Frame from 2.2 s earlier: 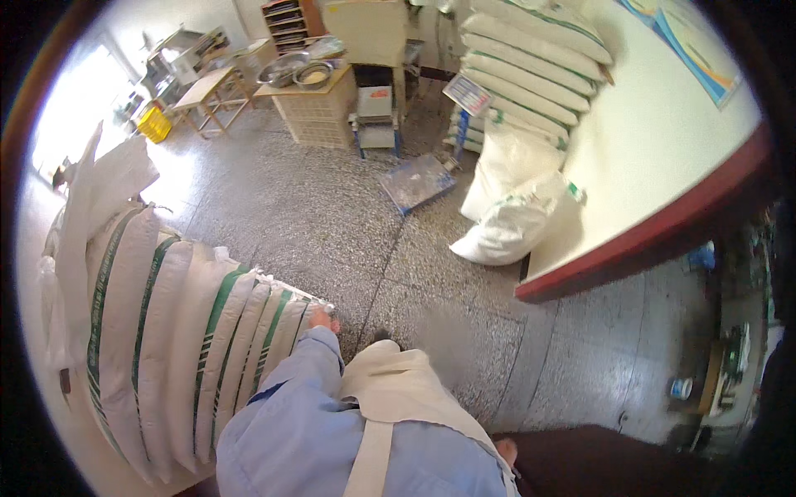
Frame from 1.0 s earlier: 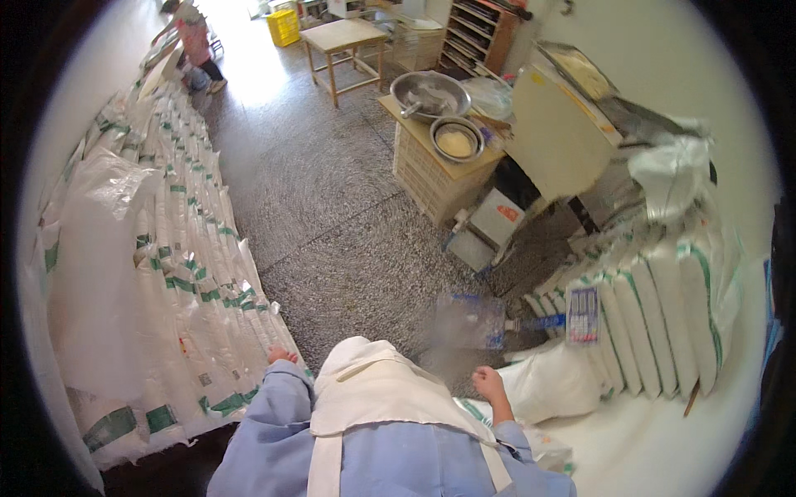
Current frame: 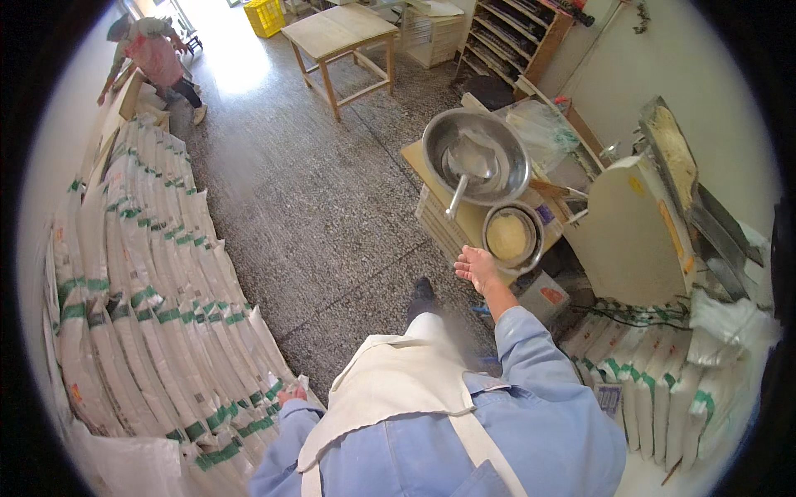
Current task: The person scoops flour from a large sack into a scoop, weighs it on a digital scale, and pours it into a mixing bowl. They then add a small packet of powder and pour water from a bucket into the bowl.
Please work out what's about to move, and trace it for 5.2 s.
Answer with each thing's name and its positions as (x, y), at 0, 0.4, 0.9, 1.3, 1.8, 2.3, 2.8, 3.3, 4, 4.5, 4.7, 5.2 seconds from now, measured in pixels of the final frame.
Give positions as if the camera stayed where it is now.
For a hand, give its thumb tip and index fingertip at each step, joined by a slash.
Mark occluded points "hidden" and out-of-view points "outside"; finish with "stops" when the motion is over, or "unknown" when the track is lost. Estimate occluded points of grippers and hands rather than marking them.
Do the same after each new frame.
large steel scoop with knob-ended handle: (471, 159) (470, 162) (491, 133) (541, 196) (489, 441) outside outside outside outside (562, 485) (555, 480) (530, 479)
open white and green flour sack: (528, 487) (528, 487) (528, 487) (528, 487) (528, 487) (528, 487) (528, 487) (534, 493) outside stops
left hand: (274, 392)/(287, 389) (260, 379)/(284, 377) (270, 307)/(291, 314) (286, 230)/(295, 244) (358, 249)/(359, 261) (410, 304)/(400, 289) (523, 397)/(520, 388) outside/(535, 496) outside outside/(538, 491) outside/(530, 487) outside/(507, 486)
right hand: (464, 245)/(461, 251) (445, 213)/(442, 219) (473, 206)/(478, 211) (468, 300)/(474, 306) (438, 451)/(421, 453) outside outside outside outside outside outside (510, 483)/(507, 482)

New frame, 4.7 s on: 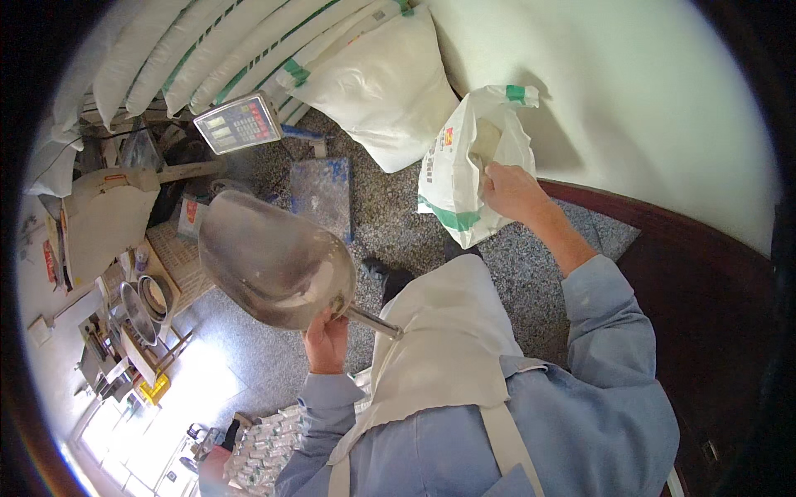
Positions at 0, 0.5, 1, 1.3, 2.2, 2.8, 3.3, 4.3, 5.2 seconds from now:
large steel scoop with knob-ended handle: (279, 265) (279, 310) (279, 318) (266, 298) (269, 291) (299, 241) (340, 210) (317, 217) (421, 188)
steel scoop with plain handle: hidden hidden hidden (483, 173) (497, 150) (505, 166) (406, 133) (317, 171) (431, 131)
left hand: (327, 310)/(318, 284) (327, 337)/(321, 316) (321, 337)/(321, 320) (313, 323)/(313, 301) (313, 317)/(314, 295) (325, 284)/(329, 284) (350, 247)/(360, 242) (343, 274)/(320, 238) (418, 339)/(338, 267)
right hand: (489, 181)/(494, 177) (483, 174)/(484, 175) (474, 186)/(476, 188) (493, 189)/(496, 194) (500, 162)/(508, 166) (503, 235)/(515, 248) (453, 294)/(461, 292) (383, 243)/(368, 236) (429, 257)/(416, 236)

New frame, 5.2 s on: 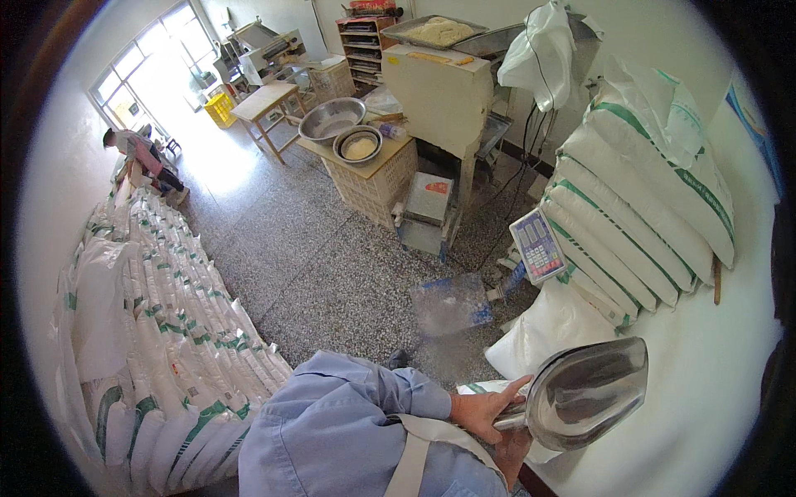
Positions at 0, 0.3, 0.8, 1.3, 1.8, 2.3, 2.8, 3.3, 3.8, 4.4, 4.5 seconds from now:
large steel scoop with knob-ended handle: (575, 400) (587, 416) (597, 434) (590, 437) (550, 418) (556, 428) (547, 436) (551, 423) (533, 414) (513, 409) (513, 408)
steel scoop with plain handle: (588, 390) (598, 401) (591, 359) (505, 310) (491, 329) (472, 330) stops
left hand: (500, 436)/(531, 376) (507, 426)/(521, 404) (496, 397)/(499, 387) (452, 340)/(449, 334) (437, 349)/(426, 357) (418, 349)/(410, 362) (420, 350)/(408, 362) (418, 346)/(409, 359) stops
right hand: (511, 418)/(519, 405) (517, 417)/(526, 405) (536, 438)/(543, 435) (574, 469)/(589, 470) (554, 432)/(557, 428) (543, 433)/(549, 432) (542, 432)/(543, 433) (543, 415)/(549, 413) (523, 421)/(532, 415) (509, 415)/(511, 415) (507, 414)/(509, 415)

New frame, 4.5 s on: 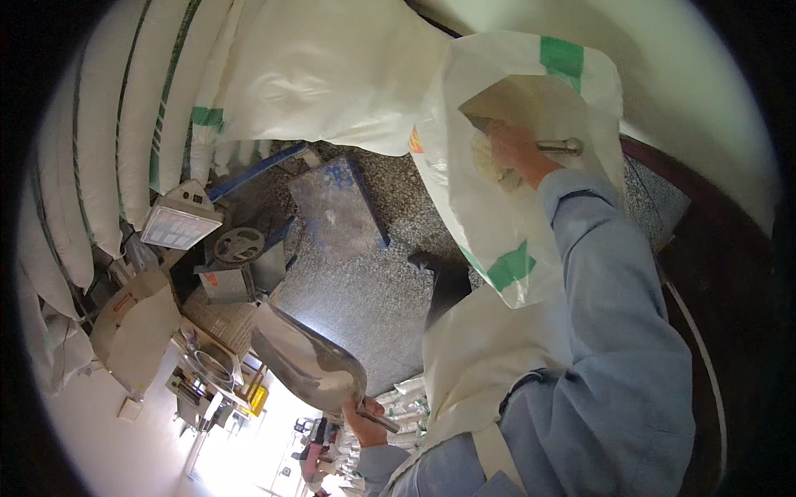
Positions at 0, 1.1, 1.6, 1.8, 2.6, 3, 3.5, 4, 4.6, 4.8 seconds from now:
large steel scoop with knob-ended handle: (490, 130) (477, 170) (504, 165) (504, 162) (537, 172) (536, 181) (532, 172) (537, 194) (538, 194) (532, 190)
steel scoop with plain handle: (310, 359) (307, 379) (296, 388) (289, 375) (219, 38) (251, 27) stops
open white and green flour sack: (512, 164) (512, 164) (512, 164) (512, 164) (512, 164) (512, 164) (516, 163) (527, 157) (527, 161) (515, 160)
left hand: (345, 397)/(362, 405) (348, 401)/(366, 406) (347, 402)/(360, 400) (340, 388)/(357, 385) (234, 85)/(249, 97) (245, 78)/(242, 89) (440, 127)/(448, 108) (459, 148)/(452, 120) (445, 152)/(442, 138) (417, 162)/(413, 146)
right hand: (501, 144)/(503, 137) (517, 172)/(523, 155) (561, 176)/(562, 158) (568, 175)/(569, 151) (571, 194)/(579, 174) (577, 198)/(580, 182) (554, 192)/(558, 166) (547, 202)/(552, 175) (557, 207)/(560, 180) (566, 212)/(570, 186)

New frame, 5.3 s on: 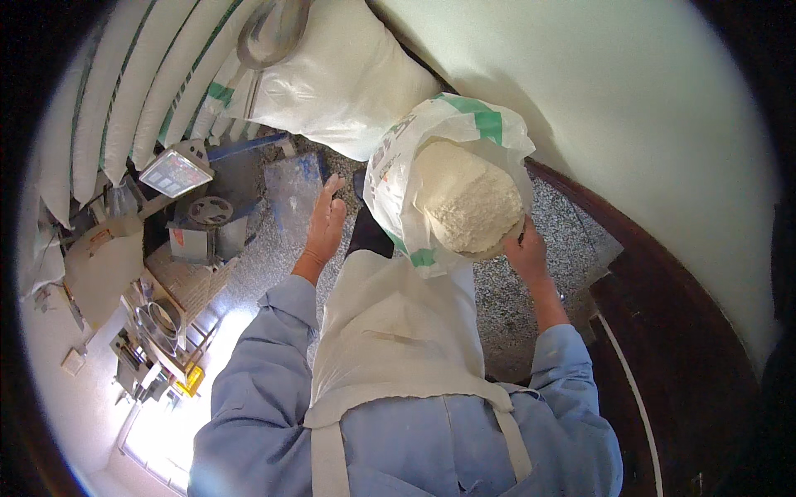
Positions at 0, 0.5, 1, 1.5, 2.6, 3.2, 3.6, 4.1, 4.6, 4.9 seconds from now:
large steel scoop with knob-ended handle: (474, 205) (492, 210) (475, 221) (327, 234) (304, 205) (308, 194) stops
left hand: (339, 200)/(335, 176) (344, 250)/(336, 227) (332, 282)/(327, 263) (297, 321)/(313, 329) (351, 382)/(354, 390) (353, 384)/(354, 391) (350, 383)/(353, 387) (349, 383)/(353, 384) (351, 382)/(356, 380) (356, 374)/(359, 367)
right hand: (510, 233)/(517, 212) (534, 249)/(539, 230) (528, 268)/(528, 243) (389, 269)/(390, 246) (331, 205)/(333, 199) (335, 195)/(337, 190) (334, 193)/(335, 186) (331, 193)/(332, 184) (330, 194)/(335, 187) (327, 197)/(343, 182)

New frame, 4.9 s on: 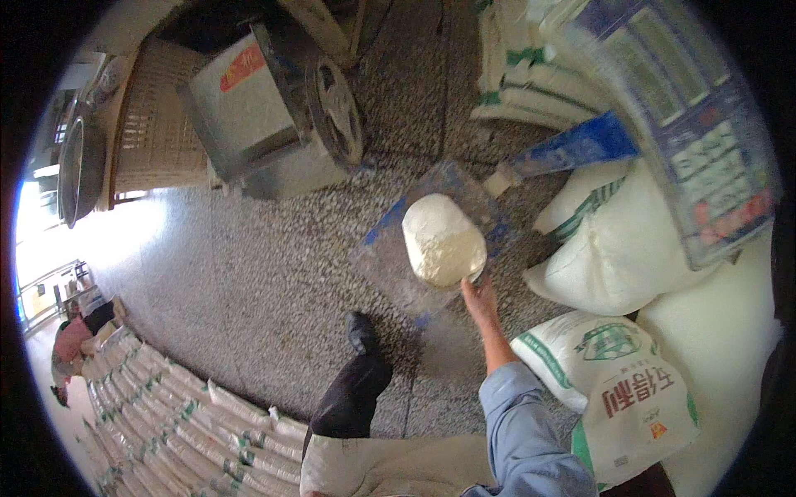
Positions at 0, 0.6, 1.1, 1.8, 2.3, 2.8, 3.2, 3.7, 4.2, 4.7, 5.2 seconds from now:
large steel scoop with knob-ended handle: (444, 241) (444, 241) (444, 241) (446, 241) (427, 300) (299, 432) (229, 380) (88, 273) (79, 229) (59, 230) (57, 226)
left hand: (333, 496)/(336, 487) (336, 488)/(334, 493) outside outside (330, 472)/(325, 482) (300, 477)/(303, 490) (280, 479)/(293, 479) (155, 409)/(162, 407) (196, 421)/(198, 420) (107, 356)/(110, 357) (117, 341)/(119, 343)
right hand: (464, 279)/(485, 275) (475, 295)/(496, 288) (471, 285)/(491, 278) (467, 279)/(465, 288) (485, 354)/(485, 360) (401, 470)/(412, 446) (317, 446)/(332, 441) (86, 298)/(93, 303) (75, 229)/(78, 230) (54, 235)/(57, 236) (52, 223)/(53, 224)

